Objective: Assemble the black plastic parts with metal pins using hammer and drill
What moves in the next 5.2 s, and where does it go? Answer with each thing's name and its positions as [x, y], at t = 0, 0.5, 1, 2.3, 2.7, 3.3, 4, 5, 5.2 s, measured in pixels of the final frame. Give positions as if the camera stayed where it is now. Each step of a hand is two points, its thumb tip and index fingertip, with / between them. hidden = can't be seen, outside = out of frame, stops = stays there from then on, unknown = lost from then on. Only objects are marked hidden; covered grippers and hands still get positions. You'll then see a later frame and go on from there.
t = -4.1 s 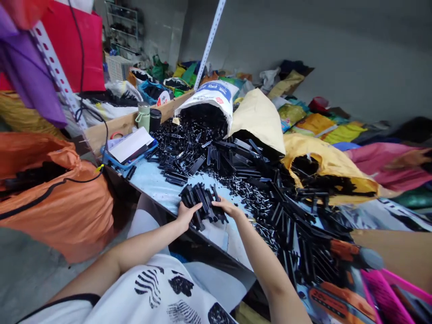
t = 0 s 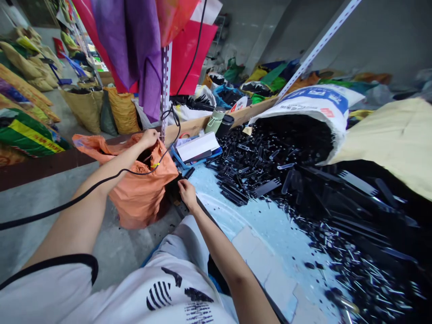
wide black plastic bar: hidden hidden hidden hidden [285, 261] [306, 267] [280, 259] [270, 258] [270, 258]
short black plastic lever: hidden hidden hidden [270, 235] [281, 252] [300, 251] [271, 245] [257, 256] [256, 257]
left hand: [162, 137]/[161, 140] [164, 147]/[158, 150] [192, 187]/[189, 181] [272, 240]/[271, 235] [283, 255]/[283, 244] [297, 254]/[304, 252] [278, 251]/[281, 237] [271, 256]/[285, 257] [273, 258]/[283, 256]
right hand: [179, 184]/[177, 184] [194, 196]/[192, 196] [254, 218]/[250, 216] unknown

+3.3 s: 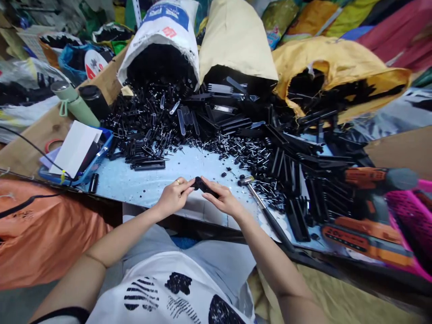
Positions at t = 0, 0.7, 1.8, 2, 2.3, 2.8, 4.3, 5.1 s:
wide black plastic bar: [208, 188] [199, 194] [196, 196] [196, 197] [194, 194] [187, 193] [195, 198] [192, 194]
short black plastic lever: [192, 185] [185, 192] [183, 207] [183, 209] [181, 207] hidden hidden [182, 205]
forked black plastic strip: hidden hidden hidden [320, 130] [231, 185] [213, 209] [217, 205] [220, 204]
left hand: [193, 189]/[199, 181] [191, 192]/[189, 178] [193, 196]/[201, 189] [195, 197]/[200, 189] [196, 197]/[199, 191] [200, 197]/[204, 193] [203, 207]/[200, 193] [179, 165]/[179, 164]
right hand: [203, 195]/[199, 178] [215, 181]/[213, 172] [299, 136]/[305, 139] [310, 128]/[324, 136] [242, 184]/[246, 181] [212, 213]/[218, 210] [212, 203]/[213, 202] [221, 173]/[221, 173]

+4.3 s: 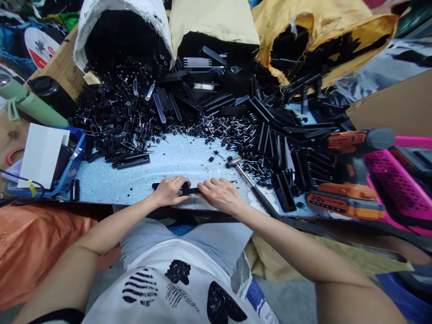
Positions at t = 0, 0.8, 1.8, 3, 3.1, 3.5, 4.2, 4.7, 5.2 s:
wide black plastic bar: [184, 189] [180, 186] [182, 187] [185, 188] [187, 189] [181, 189] [198, 185] [179, 151] [179, 151]
forked black plastic strip: [206, 192] [210, 190] [213, 189] [214, 190] [219, 191] [206, 191] [203, 189] hidden hidden
wide black plastic bar: hidden hidden hidden hidden hidden hidden hidden [240, 111] [196, 179]
left hand: [191, 197]/[188, 183] [161, 158]/[162, 157] [174, 195]/[177, 184] [186, 180]/[176, 183] [188, 182]/[178, 185] [183, 186]/[174, 189] [195, 198]/[198, 178] [154, 131]/[150, 125] [138, 134]/[132, 130]
right hand: [199, 192]/[201, 190] [208, 159]/[208, 158] [198, 193]/[193, 184] [194, 197]/[206, 188] [191, 198]/[198, 185] [198, 200]/[211, 191] [201, 154]/[198, 148] [238, 117]/[239, 115] [201, 182]/[197, 170]

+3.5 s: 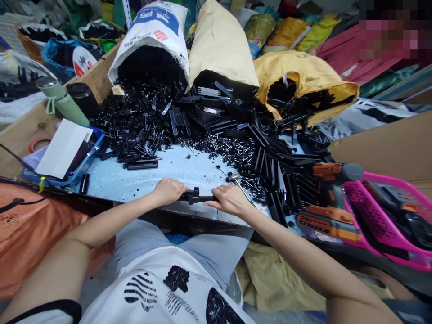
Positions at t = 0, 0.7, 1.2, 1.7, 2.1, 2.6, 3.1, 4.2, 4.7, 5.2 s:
wide black plastic bar: [186, 194] [202, 193] [185, 160] stops
wide black plastic bar: hidden hidden [242, 134] [199, 188] [195, 189] [199, 191] [199, 182] [183, 187] stops
short black plastic lever: hidden hidden hidden [145, 140] [179, 180] [183, 184] [190, 181] [175, 195] [179, 197] [179, 197]
left hand: [190, 190]/[179, 193] [199, 203]/[203, 185] [168, 140]/[164, 134] [155, 140]/[150, 136] [181, 182]/[183, 175] [186, 185]/[190, 178] [188, 183]/[193, 174] [175, 187]/[170, 173] [171, 197]/[176, 185] [170, 196]/[176, 188]
right hand: [203, 204]/[214, 199] [208, 165]/[206, 159] [241, 138]/[241, 137] [205, 190]/[201, 179] [192, 177]/[189, 170] [195, 182]/[191, 171] [199, 184]/[196, 169] [219, 154]/[219, 147] unknown

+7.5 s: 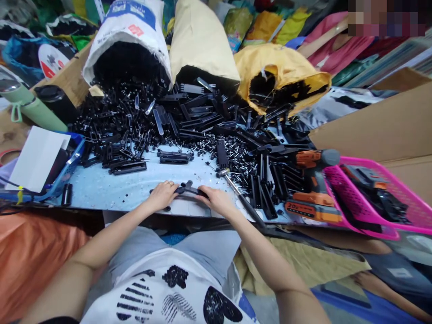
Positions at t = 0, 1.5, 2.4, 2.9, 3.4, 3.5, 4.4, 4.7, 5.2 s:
wide black plastic bar: [177, 189] [172, 192] [175, 193] [174, 193] [180, 193] [180, 194] [191, 255] [188, 252] [178, 195]
forked black plastic strip: [196, 191] [192, 194] [204, 204] [204, 204] [197, 201] [196, 202] [216, 262] [214, 259] [193, 200]
left hand: [177, 194]/[179, 187] [181, 196]/[180, 185] [182, 147]/[184, 148] [157, 185]/[159, 183] [170, 199]/[173, 189] [174, 201]/[179, 191] [178, 228]/[176, 233] [174, 226]/[178, 239] [178, 192]/[167, 194]
right hand: [196, 196]/[198, 192] [191, 194]/[194, 191] [205, 165]/[202, 165] [194, 196]/[190, 195] [189, 201]/[188, 186] [194, 205]/[192, 191] [219, 241]/[214, 232] [216, 232]/[209, 232] [195, 199]/[205, 199]

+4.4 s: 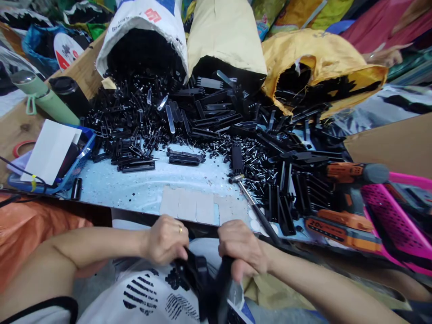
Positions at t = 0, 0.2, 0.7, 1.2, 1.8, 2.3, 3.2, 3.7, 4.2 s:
wide black plastic bar: [196, 274] [193, 272] [185, 200] [211, 279] [179, 169] stops
forked black plastic strip: [223, 283] [221, 280] [201, 206] [225, 287] hidden hidden hidden hidden hidden
wide black plastic bar: hidden hidden hidden hidden [202, 128] [203, 180] [201, 193] [202, 185] [201, 188]
left hand: [185, 246]/[181, 245] [180, 246]/[182, 254] [185, 198]/[173, 197] [195, 283]/[206, 247] [148, 154]/[152, 145] [155, 175]/[163, 167] [187, 189]/[190, 182] [189, 189]/[194, 180] [195, 189]/[200, 181]
right hand: [233, 272]/[225, 253] [229, 261]/[219, 253] [204, 208]/[214, 208] [219, 240]/[199, 219] [204, 135]/[206, 127] [198, 176]/[195, 168] [196, 190]/[192, 174] [198, 191]/[200, 172] [196, 194]/[199, 174]

